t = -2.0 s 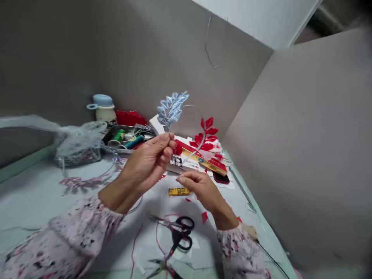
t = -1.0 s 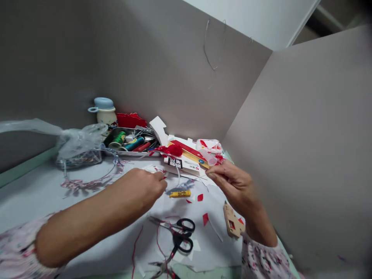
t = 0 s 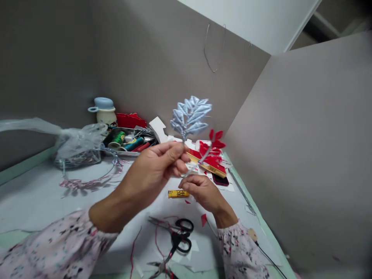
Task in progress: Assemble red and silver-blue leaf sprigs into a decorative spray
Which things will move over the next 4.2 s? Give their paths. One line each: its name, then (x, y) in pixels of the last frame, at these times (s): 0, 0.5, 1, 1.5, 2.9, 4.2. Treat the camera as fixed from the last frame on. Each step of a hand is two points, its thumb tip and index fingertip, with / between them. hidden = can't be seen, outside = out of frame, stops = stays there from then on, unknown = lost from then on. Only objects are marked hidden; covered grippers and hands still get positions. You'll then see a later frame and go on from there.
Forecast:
wire spray with silver-blue and red leaves: (189, 122) (166, 144) (173, 157) (166, 158) (171, 166) (174, 167)
left hand: (186, 147)/(186, 157) (167, 157)/(166, 161) (175, 174)/(174, 177) (171, 172)/(171, 175) (175, 180)/(176, 183) (177, 186)/(178, 190)

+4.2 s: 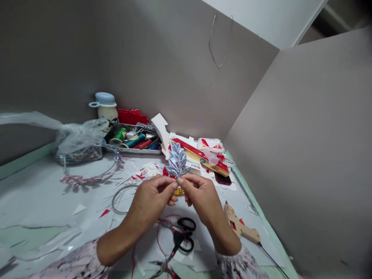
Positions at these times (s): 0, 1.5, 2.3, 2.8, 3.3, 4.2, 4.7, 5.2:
left hand: (181, 185)/(181, 189) (181, 185)/(178, 194) (179, 186)/(176, 188) (173, 177)/(175, 186) (182, 188)/(181, 193) (178, 183)/(174, 185) stops
right hand: (178, 178)/(175, 183) (176, 182)/(174, 187) (178, 180)/(176, 185) (178, 180)/(176, 185) (179, 179)/(177, 185) (199, 178)/(198, 180) (182, 190)/(179, 185) (190, 185)/(187, 187)

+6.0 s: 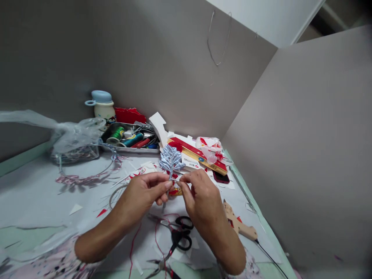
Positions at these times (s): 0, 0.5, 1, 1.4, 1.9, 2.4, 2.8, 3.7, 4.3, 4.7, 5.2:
wire spray with silver-blue and red leaves: (171, 164) (170, 164) (171, 165) (174, 166) (180, 166) (180, 167) (181, 167) (176, 164) (183, 167) (183, 168) (181, 164)
left hand: (176, 184)/(173, 182) (175, 183)/(171, 183) (174, 186)/(173, 181) (172, 190)/(170, 192) (174, 194)/(175, 195) (173, 192)/(171, 197) (174, 190)/(178, 191) (172, 191)/(174, 189) (169, 188)/(170, 188) (167, 188)/(168, 188) (165, 188)/(167, 187)
right hand: (182, 183)/(179, 184) (179, 180)/(178, 185) (180, 182)/(177, 187) (177, 185)/(173, 189) (178, 185)/(177, 190) (177, 186)/(175, 191) (179, 184)/(177, 191) (181, 183)/(171, 177) (179, 188)/(170, 179) (177, 190)/(167, 183) (176, 192)/(169, 182)

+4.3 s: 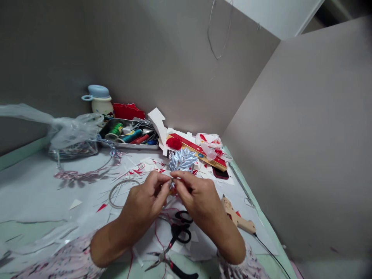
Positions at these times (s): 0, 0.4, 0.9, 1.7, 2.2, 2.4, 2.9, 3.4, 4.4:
wire spray with silver-blue and red leaves: (182, 162) (182, 163) (180, 159) (182, 161) (182, 160) (184, 162) (180, 160) (164, 168) (158, 169)
left hand: (168, 183)/(168, 183) (166, 183)/(167, 183) (164, 183)/(165, 183) (164, 184)/(166, 185) (164, 183)/(165, 184) (164, 183)/(166, 183) (163, 182)/(165, 186) (158, 184)/(160, 188) (158, 183)/(163, 180)
right hand: (177, 183)/(169, 175) (175, 185)/(165, 178) (175, 187)/(168, 177) (177, 188)/(166, 178) (175, 184)/(167, 177) (174, 185)/(164, 182) (177, 179)/(173, 180) stops

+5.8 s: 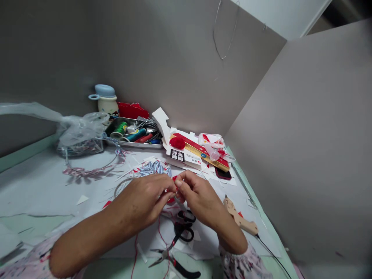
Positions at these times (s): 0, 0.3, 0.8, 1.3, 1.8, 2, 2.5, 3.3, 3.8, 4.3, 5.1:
wire spray with silver-blue and red leaves: (158, 170) (157, 170) (170, 191) (170, 189) (168, 188) (167, 187) (165, 184) stops
left hand: (169, 193)/(174, 199) (169, 188)/(171, 190) (166, 181)/(163, 181) (164, 182)/(162, 178) (165, 183)/(162, 180) (164, 185)/(163, 183) (161, 185)/(162, 184) (162, 186)/(163, 178) (161, 185)/(162, 178) (164, 183)/(165, 178) (165, 183)/(166, 176)
right hand: (178, 182)/(177, 189) (177, 179)/(175, 185) (168, 181)/(166, 182) (177, 188)/(158, 179) (170, 187)/(160, 179) (168, 187)/(160, 179) (167, 188)/(162, 186) (169, 185)/(166, 191) (169, 184)/(166, 190) (173, 182)/(168, 187) (173, 182)/(168, 186)

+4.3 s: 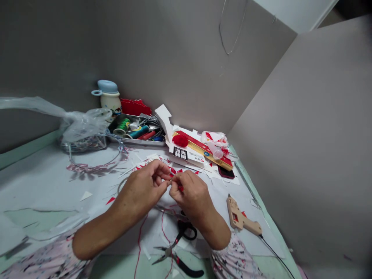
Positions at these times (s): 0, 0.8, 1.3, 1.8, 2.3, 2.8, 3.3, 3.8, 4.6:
wire spray with silver-blue and red leaves: (171, 179) (171, 181) (171, 180) (171, 179) (171, 178) (171, 179) (169, 178) (168, 171) (172, 177)
left hand: (169, 181)/(169, 176) (169, 181)/(170, 174) (171, 178)/(169, 175) (170, 178)/(168, 175) (168, 179)/(168, 172) (170, 178)/(172, 180) (167, 171)/(166, 179) (163, 167)/(160, 175) (171, 167)/(169, 181)
right hand: (178, 180)/(173, 185) (177, 180)/(173, 184) (177, 180)/(173, 183) (174, 182)/(167, 177) (178, 181)/(173, 181) (177, 180)/(172, 179) (175, 180)/(170, 180) (179, 179)/(175, 180) (180, 179)/(176, 184)

